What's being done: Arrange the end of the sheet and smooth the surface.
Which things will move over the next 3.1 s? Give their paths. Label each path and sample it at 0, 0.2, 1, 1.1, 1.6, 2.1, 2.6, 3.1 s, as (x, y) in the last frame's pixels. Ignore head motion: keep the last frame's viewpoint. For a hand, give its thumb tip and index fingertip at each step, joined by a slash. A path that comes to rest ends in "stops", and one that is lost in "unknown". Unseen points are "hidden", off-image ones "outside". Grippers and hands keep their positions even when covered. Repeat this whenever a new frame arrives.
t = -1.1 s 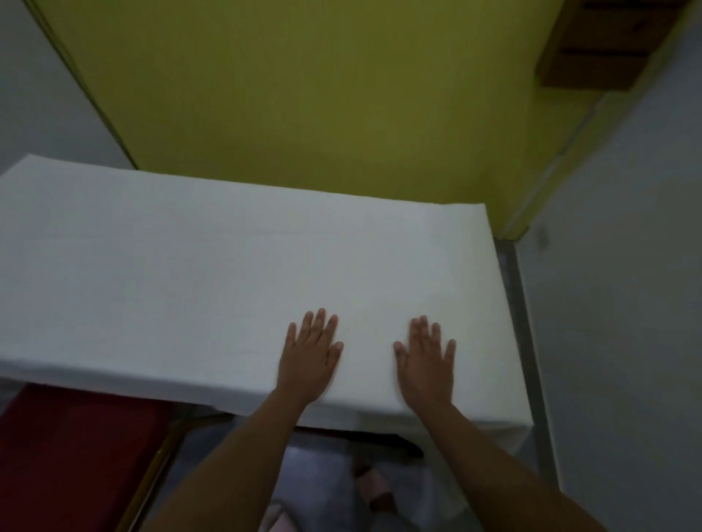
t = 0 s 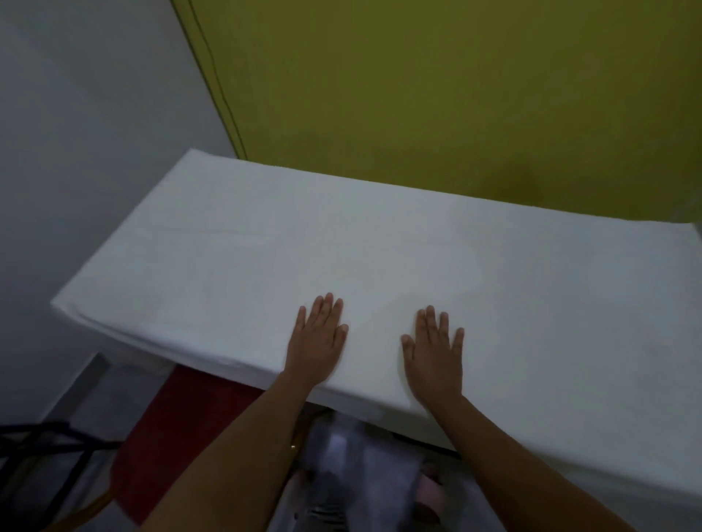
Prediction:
white sheet: (378, 307) (355, 296) (307, 279) (314, 281) (374, 285) (383, 286) (364, 291) (321, 283)
left hand: (343, 325)/(337, 297) (267, 316)/(267, 290) (114, 301)/(99, 288) (153, 292)/(149, 284) (311, 243)/(306, 229) (334, 228)/(326, 214) (415, 277)/(413, 261) (352, 312)/(351, 289)
right hand: (409, 333)/(423, 311) (342, 323)/(362, 300) (176, 328)/(191, 310) (209, 306)/(224, 285) (340, 239)/(344, 222) (417, 197)/(427, 187) (560, 292)/(582, 288) (539, 389)/(567, 388)

